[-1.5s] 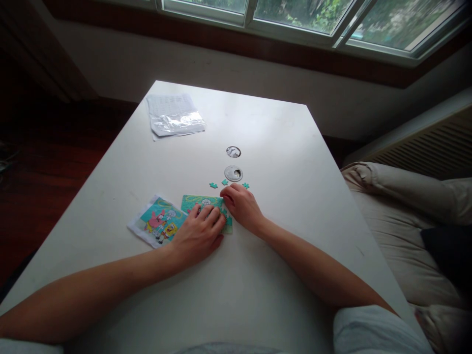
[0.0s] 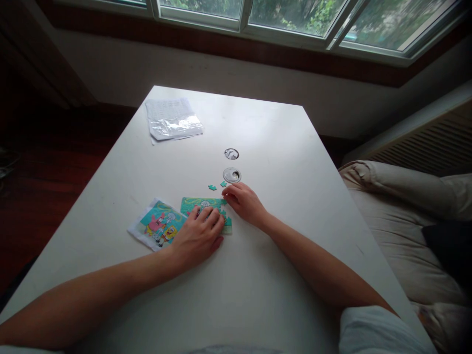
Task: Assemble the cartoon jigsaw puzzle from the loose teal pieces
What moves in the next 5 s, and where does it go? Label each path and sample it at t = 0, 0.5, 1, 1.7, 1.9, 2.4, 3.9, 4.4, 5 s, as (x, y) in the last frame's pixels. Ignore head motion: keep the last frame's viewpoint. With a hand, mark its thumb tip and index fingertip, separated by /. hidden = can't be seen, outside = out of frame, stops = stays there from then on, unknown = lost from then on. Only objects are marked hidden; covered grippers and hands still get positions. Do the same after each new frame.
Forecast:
partly assembled cartoon jigsaw puzzle: (206, 215) (206, 215) (206, 215) (206, 215) (206, 215) (206, 215) (208, 219) (206, 221) (212, 223)
left hand: (221, 236)/(224, 220) (220, 236)/(225, 219) (220, 235)/(224, 220) (220, 235)/(225, 219) (218, 233)/(222, 221) (216, 219)/(215, 198) (217, 225)/(213, 205) (217, 223)/(222, 212) (231, 254)/(231, 217)
right hand: (226, 196)/(224, 199) (226, 208)/(223, 211) (225, 203)/(222, 203) (227, 202)/(225, 201) (228, 199)/(225, 199) (226, 200)/(227, 204) (223, 205)/(224, 203) (227, 202)/(227, 203) (227, 199)/(227, 199)

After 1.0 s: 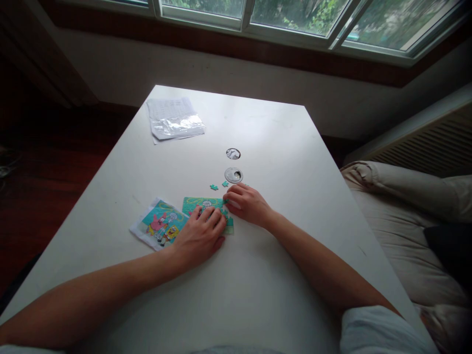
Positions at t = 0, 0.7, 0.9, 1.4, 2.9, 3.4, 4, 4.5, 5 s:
partly assembled cartoon jigsaw puzzle: (207, 214) (207, 214) (207, 214) (208, 214) (210, 218) stops
left hand: (222, 235)/(226, 220) (222, 235)/(227, 219) (220, 232)/(224, 221) (218, 218)/(217, 197) (219, 225)/(215, 205) (219, 223)/(224, 212) (233, 254)/(233, 217) (232, 249)/(232, 214) (232, 250)/(233, 218)
right hand: (228, 203)/(225, 203) (229, 202)/(228, 201) (230, 199)/(228, 198) (229, 200)/(229, 203) (225, 205)/(226, 203) (229, 202)/(230, 203) (229, 198)/(230, 199) (236, 203)/(233, 203) (235, 205)/(234, 206)

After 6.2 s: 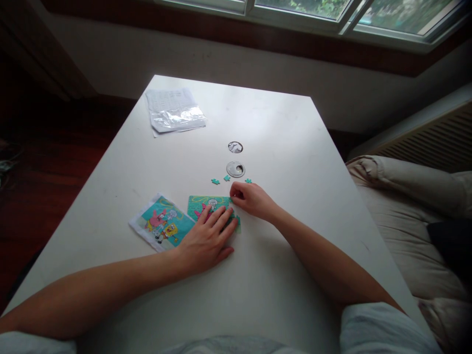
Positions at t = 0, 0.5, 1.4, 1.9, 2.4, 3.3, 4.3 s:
left hand: (234, 248)/(238, 222) (234, 248)/(238, 222) (234, 248)/(238, 222) (231, 233)/(235, 213) stops
right hand: (236, 199)/(235, 199) (236, 198)/(235, 199) (235, 198)/(235, 199) (235, 198)/(235, 199) (234, 197)/(235, 198) (235, 197)/(234, 198) (232, 183)/(228, 180)

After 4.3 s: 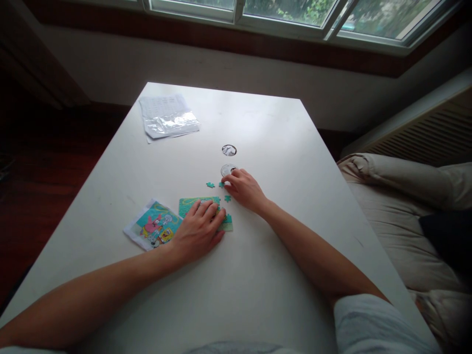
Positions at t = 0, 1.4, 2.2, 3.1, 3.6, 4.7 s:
teal jigsaw piece: (210, 185) (221, 193) (223, 196) (224, 197) (224, 195) (225, 192)
teal jigsaw piece: (222, 185) hidden (232, 192) stops
right hand: (226, 186)/(223, 183) (229, 190)/(221, 194) (224, 198)/(223, 194) (226, 200)/(227, 197) (228, 197)/(228, 196) (235, 182)/(234, 180)

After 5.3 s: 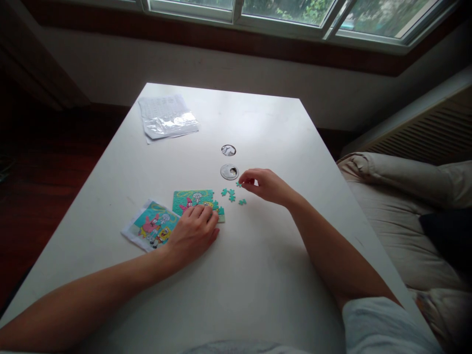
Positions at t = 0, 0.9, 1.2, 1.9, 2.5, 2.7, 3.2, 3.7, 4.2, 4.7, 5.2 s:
teal jigsaw piece: (232, 199) (232, 199) (232, 199) (232, 199) (233, 197) (229, 198) (221, 202) (221, 205) (221, 205) (221, 205) hidden
left hand: (216, 227)/(216, 218) (217, 227)/(216, 218) (217, 227)/(216, 218) (216, 227)/(216, 218) (217, 227)/(216, 218) (217, 226)/(215, 219) (216, 227)/(215, 219) (216, 227)/(215, 220) (216, 227)/(218, 215) (217, 227)/(221, 212) (222, 231)/(227, 214)
right hand: (244, 186)/(240, 187) (242, 187)/(240, 185) (241, 189)/(240, 187) (241, 182)/(235, 179) (238, 197)/(232, 197) (234, 198)/(233, 198) (226, 204)/(223, 203) (224, 204)/(224, 206) (224, 204)/(223, 205) (243, 178)/(241, 179) (238, 184)/(236, 186)

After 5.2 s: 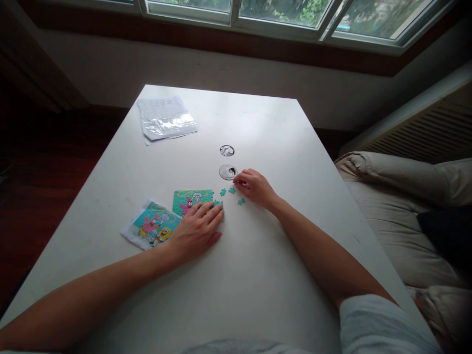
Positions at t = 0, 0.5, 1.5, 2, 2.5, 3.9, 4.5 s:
right hand: (237, 184)/(234, 186) (233, 193)/(233, 190) (232, 189)/(229, 188) (227, 192)/(221, 190) (226, 197)/(225, 194) (222, 197)/(218, 196) (223, 195)/(220, 195)

